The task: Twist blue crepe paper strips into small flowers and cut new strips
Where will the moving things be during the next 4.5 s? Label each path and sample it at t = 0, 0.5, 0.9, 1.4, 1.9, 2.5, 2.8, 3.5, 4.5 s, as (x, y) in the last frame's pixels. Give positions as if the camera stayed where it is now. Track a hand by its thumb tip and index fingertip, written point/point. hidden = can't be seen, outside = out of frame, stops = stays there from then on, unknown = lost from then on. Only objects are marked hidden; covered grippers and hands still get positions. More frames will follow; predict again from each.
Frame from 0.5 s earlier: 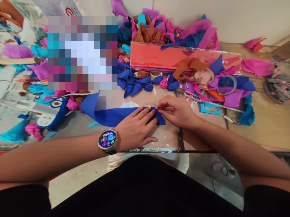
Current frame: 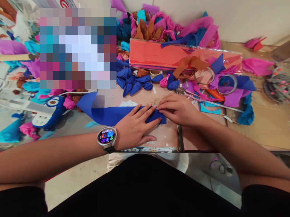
right hand: (161, 111)/(156, 111) (164, 112)/(156, 114) (165, 113)/(156, 114) (163, 113)/(155, 114) (168, 107)/(159, 110) (166, 110)/(158, 113) stops

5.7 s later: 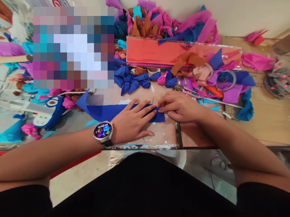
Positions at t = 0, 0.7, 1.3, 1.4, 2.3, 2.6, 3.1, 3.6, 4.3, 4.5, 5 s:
left hand: (155, 134)/(158, 113) (155, 133)/(157, 109) (155, 129)/(156, 106) (154, 130)/(156, 106) (154, 135)/(158, 106) (153, 134)/(157, 106) (153, 134)/(158, 106) (155, 132)/(158, 112) (155, 131)/(159, 111) stops
right hand: (166, 110)/(159, 115) (166, 111)/(161, 117) (167, 112)/(165, 119) (167, 112)/(164, 118) (167, 109)/(156, 113) (167, 109)/(157, 113) (167, 109)/(158, 113) (170, 108)/(166, 113) (169, 107)/(164, 113) (170, 107)/(166, 114) (170, 108)/(166, 115)

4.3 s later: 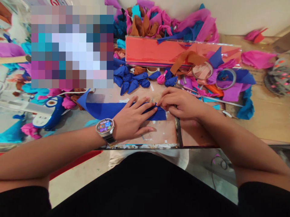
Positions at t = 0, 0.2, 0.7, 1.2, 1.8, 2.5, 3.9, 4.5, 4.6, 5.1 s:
left hand: (155, 130)/(159, 110) (155, 131)/(159, 110) (155, 131)/(160, 109) (155, 130)/(160, 110) (154, 128)/(158, 108) (148, 119)/(156, 112) (150, 120)/(156, 106) (151, 121)/(156, 107) stops
right hand: (169, 106)/(164, 112) (170, 106)/(166, 113) (170, 107)/(166, 114) (170, 108)/(171, 115) (170, 109)/(170, 117) (159, 109)/(155, 102) (158, 109)/(156, 104) (158, 109)/(155, 106) (158, 109)/(154, 106) (162, 105)/(155, 107)

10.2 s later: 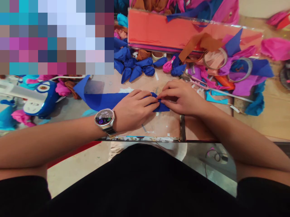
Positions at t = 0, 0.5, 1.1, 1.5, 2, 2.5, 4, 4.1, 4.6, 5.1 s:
left hand: (153, 113)/(161, 106) (153, 113)/(162, 107) (154, 113)/(161, 108) (154, 114)/(161, 109) (154, 114)/(160, 109) (154, 114)/(160, 110) (154, 116)/(158, 112) (154, 116)/(158, 112) (154, 116)/(160, 110) (153, 114)/(159, 107)
right hand: (162, 102)/(157, 101) (162, 102)/(157, 100) (169, 98)/(162, 104) (172, 102)/(163, 108) (174, 101)/(167, 107) (175, 103)/(174, 110) (168, 102)/(162, 105) (169, 101)/(163, 104) (171, 100)/(166, 104) (170, 102)/(167, 110)

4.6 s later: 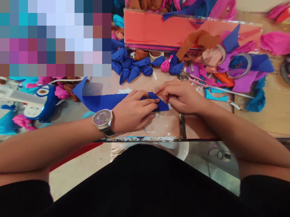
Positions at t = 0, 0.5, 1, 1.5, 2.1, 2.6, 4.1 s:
long blue crepe paper strip: (113, 101) (114, 101) (112, 101) (114, 100) (114, 101) (113, 101) (107, 101)
left hand: (153, 116)/(159, 110) (152, 114)/(159, 107) (152, 114)/(157, 106) (153, 116)/(164, 103) (153, 116)/(162, 103) (153, 114)/(162, 100) (148, 104)/(154, 95)
right hand: (170, 99)/(165, 103) (169, 102)/(166, 110) (170, 101)/(168, 109) (170, 101)/(166, 109) (170, 101)/(161, 108) (171, 103)/(172, 111) (171, 103)/(168, 110)

